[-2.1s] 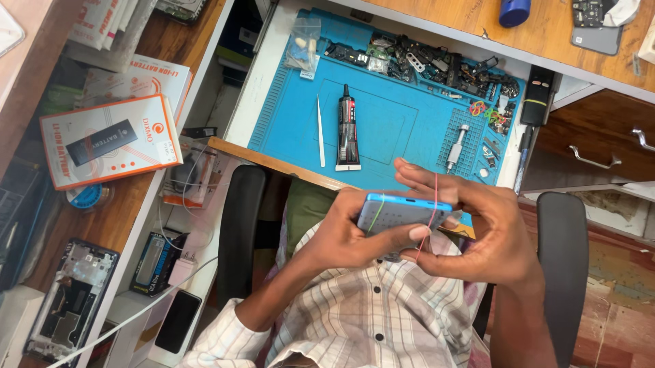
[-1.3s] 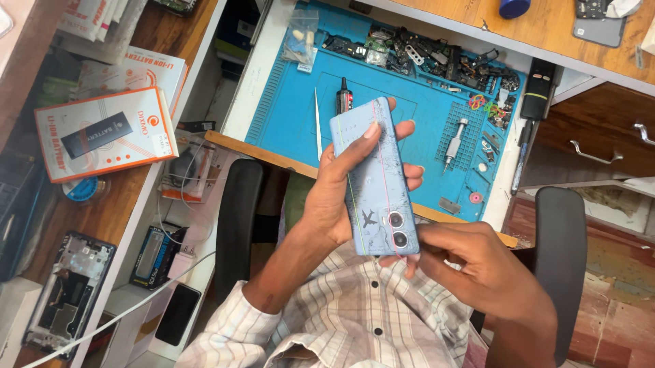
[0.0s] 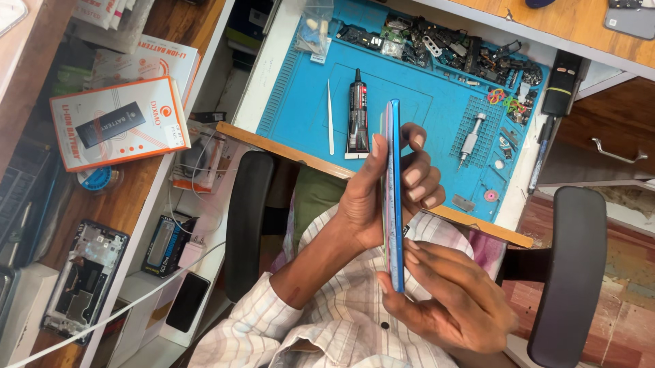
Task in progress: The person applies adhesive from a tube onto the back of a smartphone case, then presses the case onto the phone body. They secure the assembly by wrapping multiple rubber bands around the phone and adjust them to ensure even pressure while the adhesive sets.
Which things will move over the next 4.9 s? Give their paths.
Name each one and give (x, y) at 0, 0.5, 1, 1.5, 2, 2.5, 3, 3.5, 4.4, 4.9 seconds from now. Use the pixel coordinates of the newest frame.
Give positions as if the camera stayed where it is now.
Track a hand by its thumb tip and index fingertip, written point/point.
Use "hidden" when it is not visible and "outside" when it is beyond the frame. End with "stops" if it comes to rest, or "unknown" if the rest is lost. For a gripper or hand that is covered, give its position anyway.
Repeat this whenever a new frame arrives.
blue smartphone with airplane print: (393, 196) (411, 189) (413, 188) (410, 191) (406, 189) (381, 189) (383, 162) (384, 164) (379, 181) (401, 183)
pink rubber band: hidden (405, 185) (404, 185) (403, 185) (400, 185) (385, 174) (400, 157) (402, 160) hidden hidden
pink rubber band: hidden hidden hidden hidden hidden hidden hidden hidden (521, 105) (482, 126)
left hand: (371, 137)/(413, 154) (380, 138)/(413, 159) (376, 142)/(425, 153) (383, 139)/(424, 154) (376, 135)/(405, 156) (399, 177)/(395, 171) (340, 121)/(372, 90) (344, 120)/(376, 94) (376, 142)/(367, 111) (428, 157)/(415, 112)
right hand: (383, 275)/(415, 259) (430, 224)/(460, 208) (432, 196)/(462, 189) (429, 209)/(464, 203) (430, 210)/(458, 195) (438, 199)/(442, 182) (403, 239)/(418, 164) (413, 223)/(419, 165) (535, 105)/(540, 95) (488, 121)/(492, 121)

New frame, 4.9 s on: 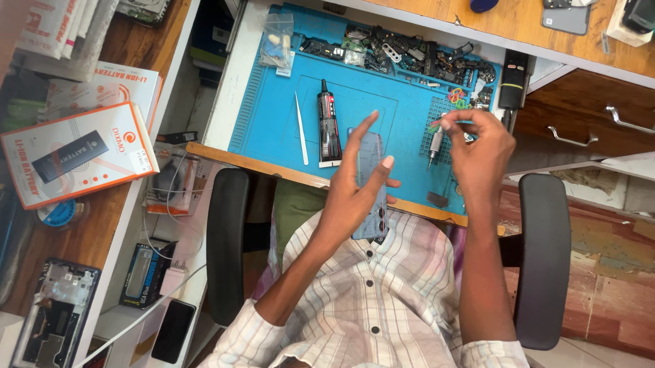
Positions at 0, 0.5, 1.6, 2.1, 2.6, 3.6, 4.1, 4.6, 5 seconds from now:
blue smartphone with airplane print: (368, 186) (378, 156) (393, 173) (419, 205) (408, 197) (364, 176) (363, 171) (361, 168) (353, 178)
pink rubber band: (441, 124) (419, 142) hidden (452, 185) (418, 194) (364, 175) (362, 170) (360, 167) (352, 177)
green rubber band: (434, 130) (410, 139) hidden (398, 138) stops
left hand: (391, 159)/(375, 116) (415, 145)/(404, 151) (411, 176)/(395, 110) (422, 204)/(433, 168) (407, 201)/(415, 148) (331, 120)/(365, 109) (331, 120)/(364, 116) (320, 125)/(333, 109) (347, 123)/(354, 116)
right hand: (446, 118)/(450, 118) (424, 140)/(425, 139) (482, 205)/(475, 158) (424, 230)/(433, 128) (404, 259)/(385, 206) (386, 245)/(367, 216) (376, 222)/(371, 198) (378, 216)/(370, 194) (354, 245)/(354, 197)

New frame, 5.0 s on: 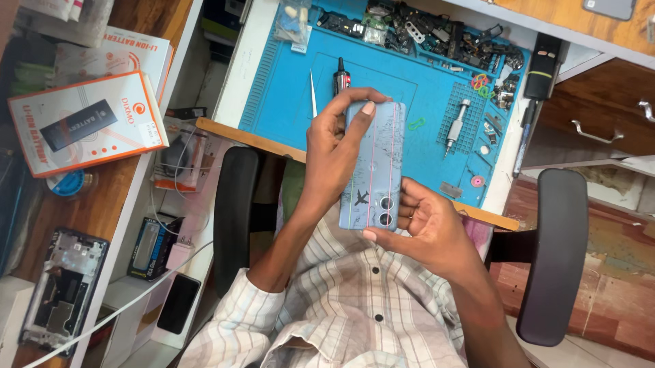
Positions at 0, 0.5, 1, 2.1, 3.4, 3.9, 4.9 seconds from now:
blue smartphone with airplane print: (372, 166) (380, 157) (381, 162) (392, 158) (393, 179) (448, 262) (412, 247)
pink rubber band: (392, 164) (398, 158) (397, 160) hidden (412, 184) hidden hidden
pink rubber band: (372, 165) (380, 157) (382, 159) hidden (388, 175) hidden hidden
yellow-green rubber band: hidden (492, 97) (498, 99) (484, 213) (508, 198) (494, 179) (478, 164)
left hand: (371, 108)/(378, 101) (376, 142)/(367, 114) (391, 161)/(357, 103) (408, 186)/(406, 159) (379, 181)/(374, 125) (401, 265)/(463, 256) (402, 267)/(400, 229)
right hand: (370, 235)/(372, 186) (378, 224)/(379, 177) (502, 99)/(505, 94) (477, 237)/(462, 151) unknown

